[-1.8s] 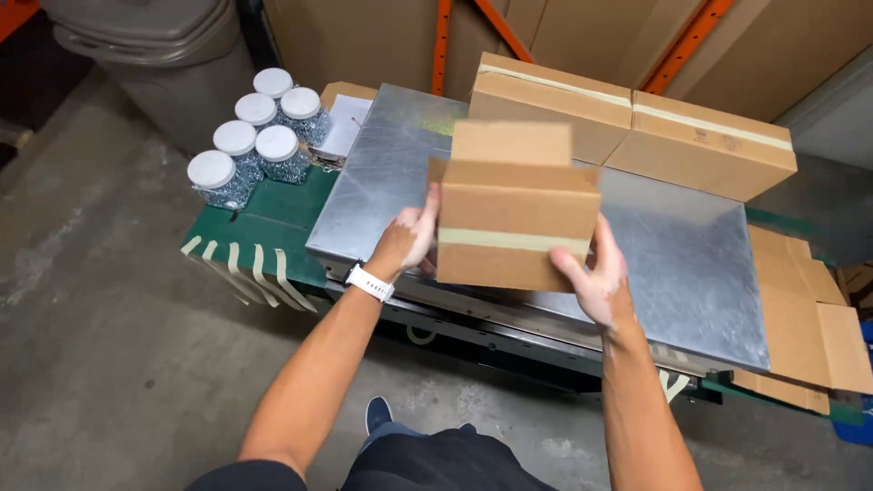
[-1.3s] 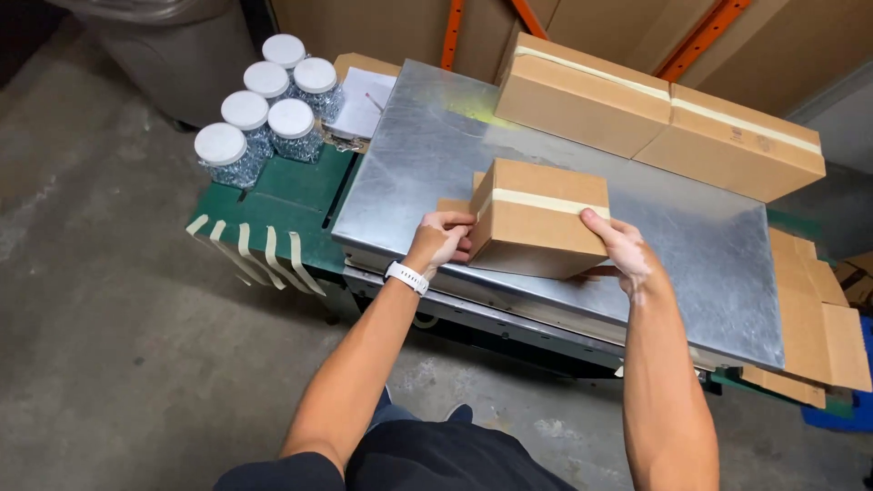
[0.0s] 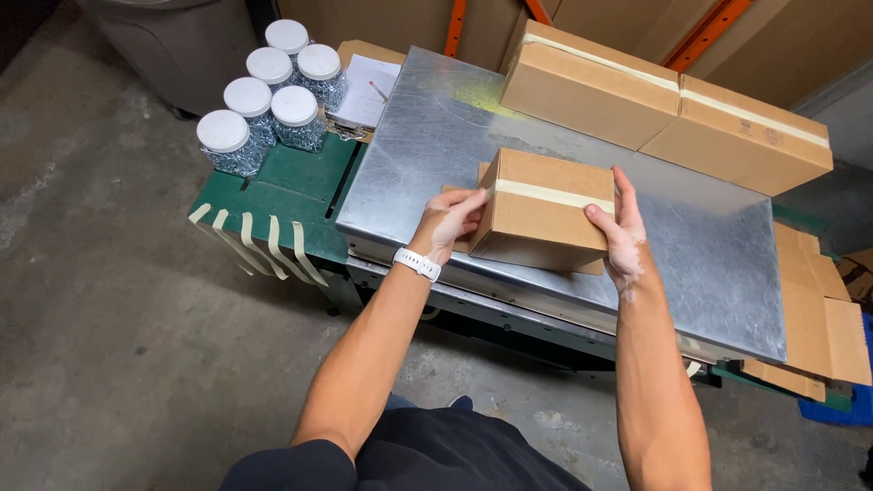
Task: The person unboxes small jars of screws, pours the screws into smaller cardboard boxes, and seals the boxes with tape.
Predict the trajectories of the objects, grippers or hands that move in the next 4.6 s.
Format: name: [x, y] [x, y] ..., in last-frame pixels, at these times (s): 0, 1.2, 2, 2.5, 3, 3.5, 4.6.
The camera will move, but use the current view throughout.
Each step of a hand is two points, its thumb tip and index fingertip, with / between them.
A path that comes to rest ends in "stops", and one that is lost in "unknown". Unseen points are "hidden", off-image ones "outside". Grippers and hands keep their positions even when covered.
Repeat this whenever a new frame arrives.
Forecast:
small square cardboard box: [546, 211] [513, 176] [507, 162] [514, 160] [524, 175] [531, 185] [518, 173]
short strip of masking tape: [550, 195] [530, 146] [600, 263] [360, 342] [322, 278] [318, 260] [323, 251]
left hand: [483, 192]/[477, 192] [467, 76]/[456, 76] [492, 184]/[454, 181] [348, 285]/[345, 283] [339, 256]/[337, 254] [331, 237]/[327, 240] [335, 159]/[324, 163]
right hand: [587, 206]/[615, 170] [486, 239]/[593, 195] [484, 225]/[588, 188] [489, 216]/[588, 185] [495, 216]/[593, 199] [499, 217]/[597, 206] [493, 231]/[597, 201]

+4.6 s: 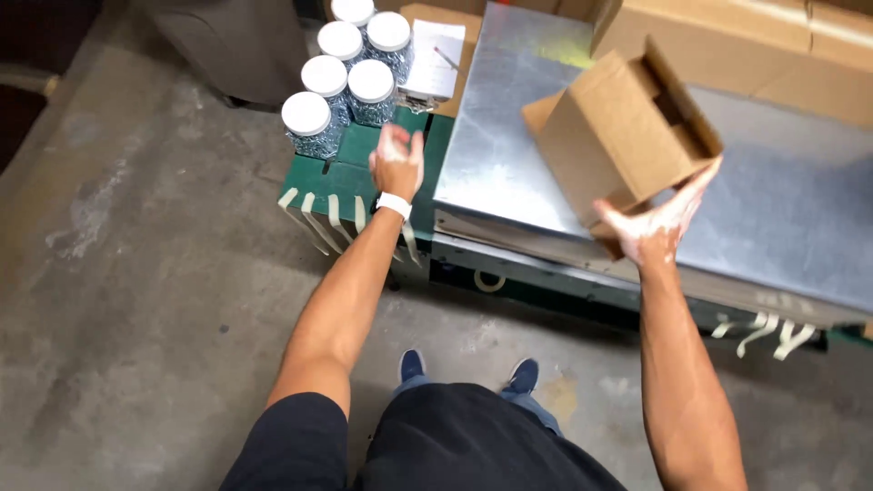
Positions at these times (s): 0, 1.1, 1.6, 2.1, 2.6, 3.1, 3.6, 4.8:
small square cardboard box: [625, 136] [664, 153] [582, 168] [596, 216] outside outside outside outside
long cardboard box with printed stamp: [825, 71] [825, 71] [825, 71] [825, 71] [825, 71] [825, 71] [825, 71] [811, 192]
long strip of masking tape: outside outside outside outside outside outside outside [856, 184]
left hand: [419, 136]/[407, 141] [643, 164]/[603, 85] [486, 172]/[506, 179] [549, 207]/[538, 201] [692, 238]/[684, 252] [781, 307]/[775, 315] [796, 183]/[757, 190] [763, 232]/[768, 146]
right hand: [594, 201]/[723, 161] [730, 218]/[779, 133] [634, 275]/[609, 243] [684, 278]/[667, 273] outside outside/[871, 321] outside outside/[870, 211]

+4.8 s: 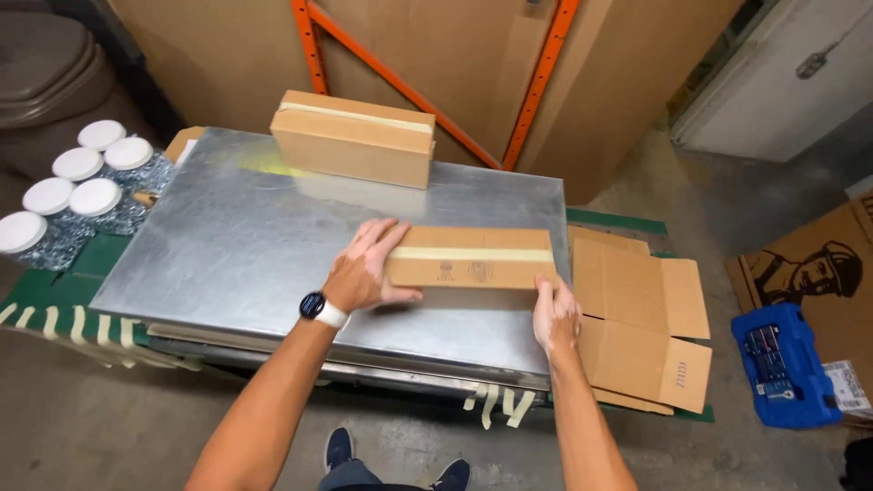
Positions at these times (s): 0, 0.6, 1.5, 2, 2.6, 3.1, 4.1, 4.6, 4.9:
long cardboard box with printed stamp: [471, 262] [306, 262] [290, 249] [250, 264] [253, 249] [239, 229] [258, 230] stops
long strip of masking tape: [471, 254] [301, 250] [272, 238] [244, 249] [242, 231] outside outside [181, 377] [181, 353]
left hand: [419, 303]/[410, 227] [166, 240]/[169, 203] [170, 254]/[186, 256] [145, 204]/[163, 207] [153, 169]/[159, 173] outside [66, 401]/[67, 389] [204, 351]/[202, 341] [208, 341]/[199, 340]
right hand: [539, 271]/[544, 272] [388, 267]/[407, 267] [412, 249]/[424, 257] [295, 336]/[362, 281] [281, 318]/[350, 255] [267, 303]/[343, 245] [287, 299]/[354, 241] [288, 303]/[333, 251] [289, 302]/[328, 256]

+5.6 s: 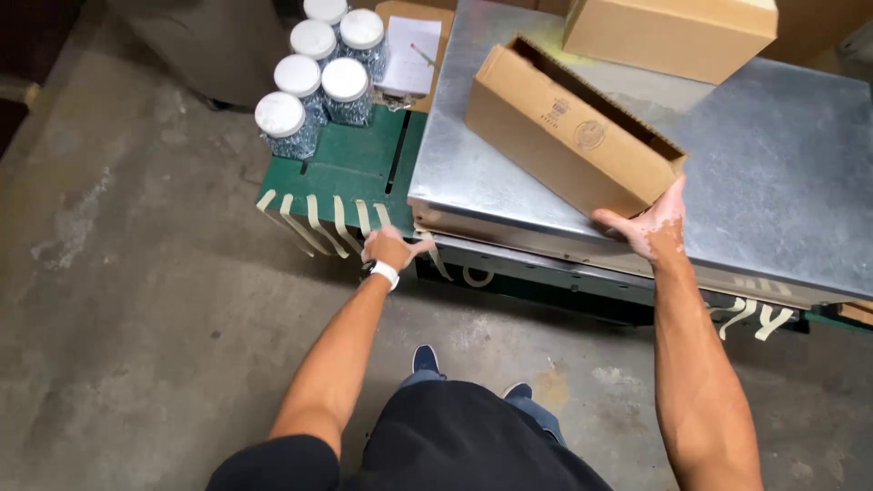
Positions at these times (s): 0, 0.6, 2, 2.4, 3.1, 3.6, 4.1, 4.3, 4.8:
long cardboard box with printed stamp: [573, 132] [598, 155] [594, 177] [594, 177] [602, 173] [607, 160] [600, 175] stops
clear jar of screws with white lid: hidden hidden [558, 167] [563, 166] [607, 158] [432, 38] [341, 138] stops
left hand: [439, 243]/[394, 237] [492, 97]/[489, 59] [506, 130]/[493, 125] [580, 155]/[529, 135] [626, 162]/[572, 129] [449, 39]/[361, 5] [366, 153]/[335, 109] [374, 162]/[341, 126] [364, 173]/[339, 120]
right hand: [600, 212]/[661, 161] [715, 187]/[722, 164] [619, 229]/[634, 144] [618, 228]/[634, 136] [625, 228]/[637, 123] [625, 219]/[650, 111] [621, 220]/[668, 132] [623, 224]/[671, 134] [630, 227]/[672, 137]

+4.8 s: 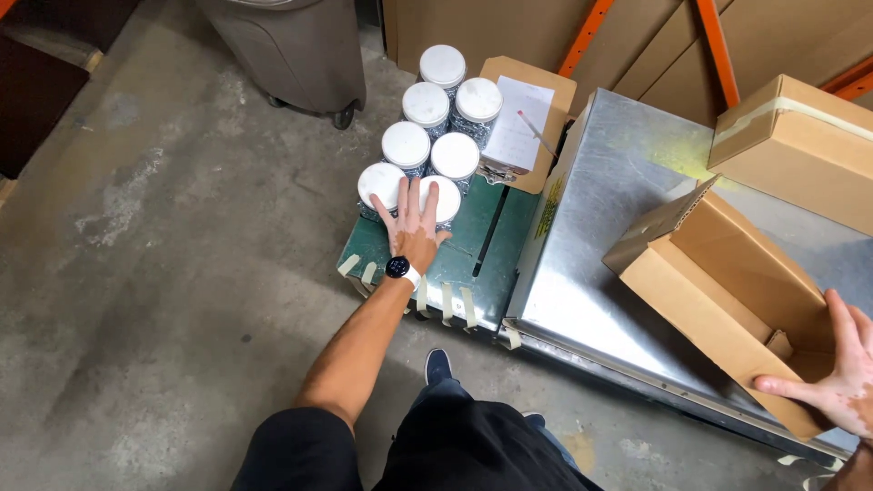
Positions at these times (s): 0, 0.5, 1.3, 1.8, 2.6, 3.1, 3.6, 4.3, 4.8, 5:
long cardboard box with printed stamp: [730, 300] [727, 302] [749, 294] [728, 304] [728, 287] [749, 300] [711, 294] [735, 249] [746, 251] [739, 253]
long strip of masking tape: hidden hidden hidden [753, 286] [745, 269] [745, 267] [738, 275] [748, 288] [764, 482] outside
left hand: [447, 238]/[435, 185] [490, 203]/[456, 165] [635, 285]/[611, 235] [656, 277]/[611, 261] [610, 247]/[596, 244] [591, 233]/[592, 224] [579, 201]/[583, 197] [587, 208]/[583, 202] [607, 453]/[585, 447] outside
right hand: [762, 384]/[832, 293] [761, 376]/[829, 284] [800, 403]/[866, 357] [841, 302]/[845, 295] [857, 306]/[842, 299] [823, 358]/outside [777, 370]/outside [731, 337]/[848, 320] [727, 321]/[851, 309] [715, 319]/[845, 307]

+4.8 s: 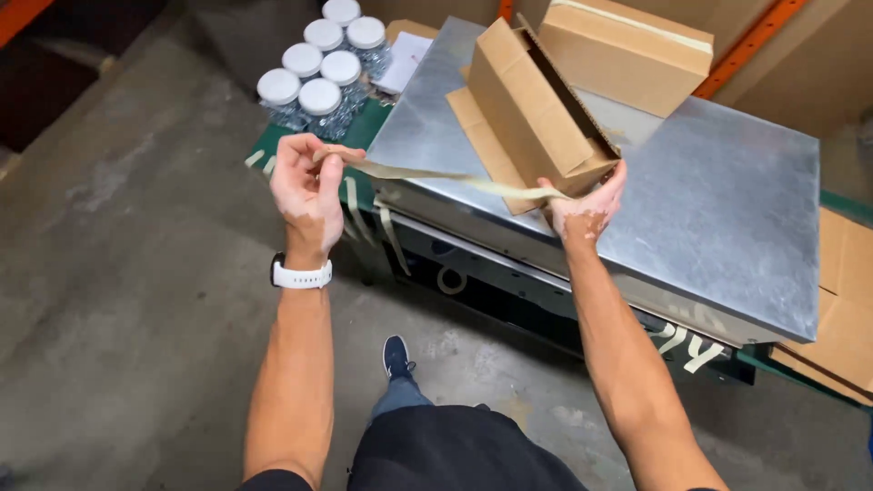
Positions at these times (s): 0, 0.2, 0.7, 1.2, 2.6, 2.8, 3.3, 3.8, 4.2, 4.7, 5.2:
long cardboard box with printed stamp: [539, 116] [535, 119] [541, 119] [548, 133] [541, 165] [556, 179] [556, 187] [536, 164] [519, 189] [614, 179] outside
long strip of masking tape: [443, 177] [419, 255] [446, 307] [446, 254] [445, 252] [445, 252] [445, 252] [445, 252] [445, 252] hidden hidden
left hand: [328, 150]/[318, 152] [335, 238]/[311, 233] [441, 278]/[441, 275] [448, 247]/[452, 250] [461, 80]/[458, 84] [484, 103]/[483, 97] [516, 138]/[473, 105] [429, 145]/[433, 144] [440, 170]/[437, 171] [459, 181]/[484, 196] [599, 265]/[601, 290]
right hand: [541, 185]/[620, 157] [534, 186]/[619, 158] [542, 187]/[628, 158] [555, 194]/[635, 165] [640, 199]/[656, 169] [648, 168]/[648, 163] [605, 184]/[646, 144] [583, 232]/[567, 212] [599, 246]/[605, 249] [694, 282]/[689, 266] outside

